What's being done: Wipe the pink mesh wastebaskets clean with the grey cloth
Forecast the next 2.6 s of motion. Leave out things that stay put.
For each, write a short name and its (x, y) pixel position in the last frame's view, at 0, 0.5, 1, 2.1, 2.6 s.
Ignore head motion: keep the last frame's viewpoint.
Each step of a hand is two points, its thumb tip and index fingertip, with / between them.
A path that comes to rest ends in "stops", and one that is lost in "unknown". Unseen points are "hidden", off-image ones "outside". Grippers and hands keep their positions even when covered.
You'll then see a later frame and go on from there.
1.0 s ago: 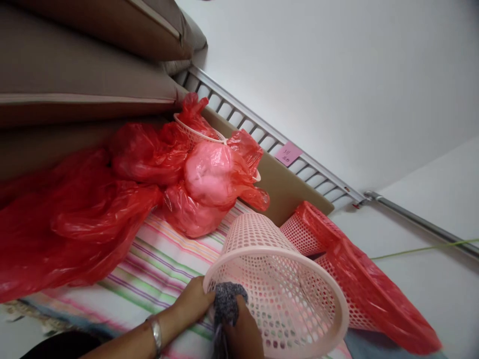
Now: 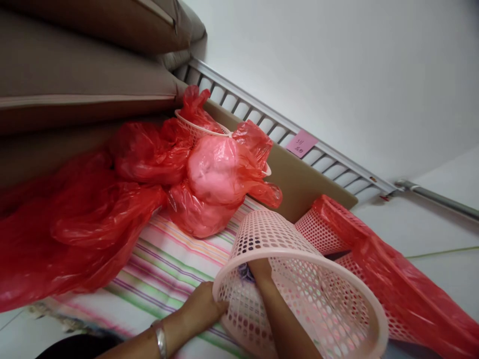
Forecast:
pink mesh wastebasket: (290, 284) (291, 288) (291, 287) (295, 300) (294, 301)
grey cloth: (245, 271) (241, 308) (246, 286) (245, 296) (237, 325)
left hand: (223, 306)/(233, 300) (224, 303)/(233, 305) (224, 304)/(235, 299) (226, 300)/(232, 290) (221, 301)/(228, 305)
right hand: (250, 250)/(251, 245) (246, 323)/(248, 296) (249, 273)/(253, 261) (248, 298)/(255, 279) (244, 356)/(245, 320)

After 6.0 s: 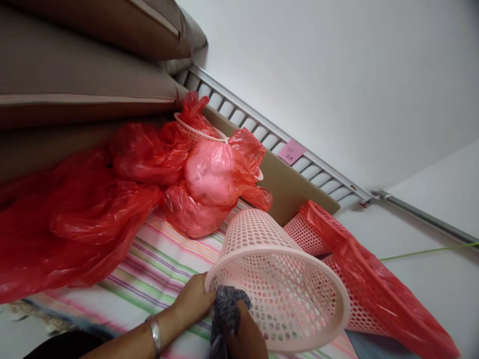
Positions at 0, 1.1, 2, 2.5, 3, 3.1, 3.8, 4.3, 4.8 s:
grey cloth: (226, 311) hidden (233, 275) (233, 262) (229, 296) (227, 304) (234, 269) (234, 270) (228, 305)
left hand: (214, 292)/(223, 292) (214, 286)/(223, 282) (211, 283)/(220, 282) (215, 281)/(218, 279) (214, 287)/(220, 285) (214, 286)/(220, 286) (213, 286)/(221, 283) (214, 284)/(222, 281) (210, 279)/(216, 279)

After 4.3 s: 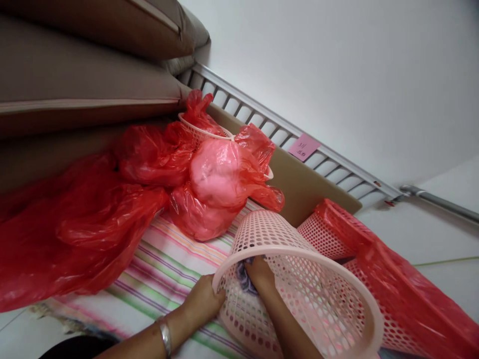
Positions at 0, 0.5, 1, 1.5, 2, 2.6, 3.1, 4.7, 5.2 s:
pink mesh wastebasket: (290, 281) (287, 286) (288, 282) (289, 280) (287, 286) (288, 282) (291, 280) hidden (292, 292)
grey cloth: (244, 274) (238, 313) (244, 272) (245, 267) (238, 306) (243, 270) (246, 269) (245, 285) (246, 308)
right hand: (248, 261)/(252, 252) (248, 330)/(247, 298) (247, 261)/(251, 253) (248, 251)/(252, 251) (247, 315)/(248, 290) (247, 259)/(252, 253) (251, 251)/(251, 248) (251, 270)/(254, 263) (250, 311)/(253, 292)

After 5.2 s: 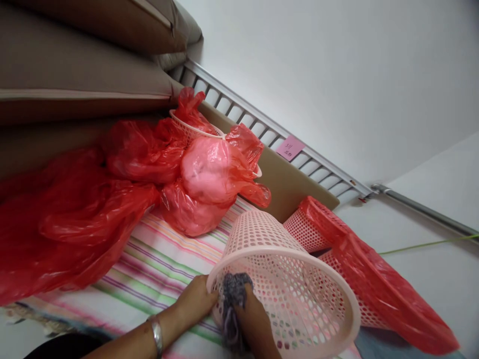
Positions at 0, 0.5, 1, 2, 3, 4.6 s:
grey cloth: (234, 298) (236, 264) (234, 282) (237, 262) (231, 289) (232, 284)
left hand: (216, 292)/(224, 293) (216, 280)/(221, 285) (214, 296)/(224, 294) (213, 284)/(222, 283) (211, 292)/(222, 288) (213, 298)/(221, 295)
right hand: (237, 300)/(241, 283) (243, 247)/(243, 245) (238, 279)/(243, 266) (238, 245)/(242, 243) (235, 293)/(240, 275) (236, 288)/(240, 272)

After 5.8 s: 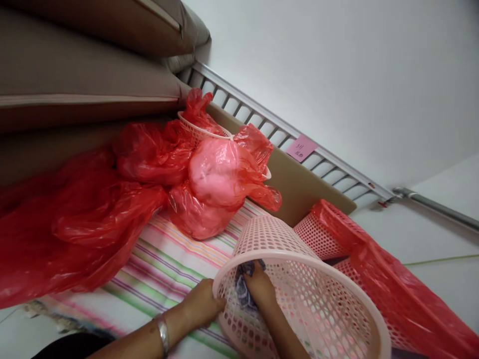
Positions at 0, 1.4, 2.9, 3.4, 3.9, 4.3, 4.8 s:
grey cloth: (243, 283) (246, 272) (246, 275) (246, 278) (244, 294) (244, 294) (243, 289)
right hand: (247, 272)/(252, 263) (253, 251)/(252, 247) (249, 252)/(250, 253) (248, 256)/(252, 253) (246, 289)/(253, 277) (247, 288)/(255, 275) (248, 271)/(252, 265)

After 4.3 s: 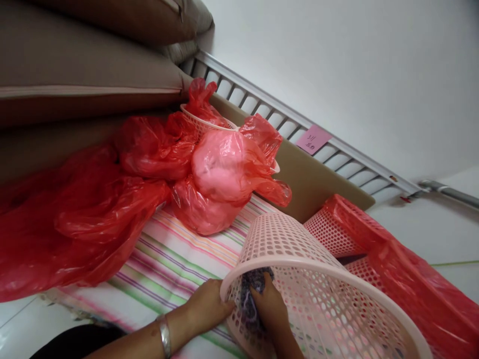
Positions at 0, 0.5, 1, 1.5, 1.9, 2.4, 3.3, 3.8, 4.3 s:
pink mesh wastebasket: (306, 292) (311, 293) (307, 286) (302, 291) (303, 292) (299, 288) (297, 292) (293, 275) (294, 276)
grey cloth: (251, 291) (250, 286) (254, 268) (245, 309) (247, 286) (249, 273) (234, 295) (240, 268) (246, 265)
left hand: (230, 304)/(237, 303) (233, 300)/(242, 300) (234, 295)/(240, 294) (232, 294)/(241, 296) (227, 294)/(237, 294) (225, 302)/(235, 299) (226, 288)/(231, 294) (226, 263)/(229, 272) (228, 281)/(234, 284)
right hand: (254, 285)/(262, 272) (255, 268)/(259, 262) (259, 247)/(259, 245) (250, 320)/(255, 296) (251, 271)/(257, 262) (249, 251)/(253, 249) (234, 295)/(243, 280) (242, 252)/(247, 247) (247, 243)/(249, 243)

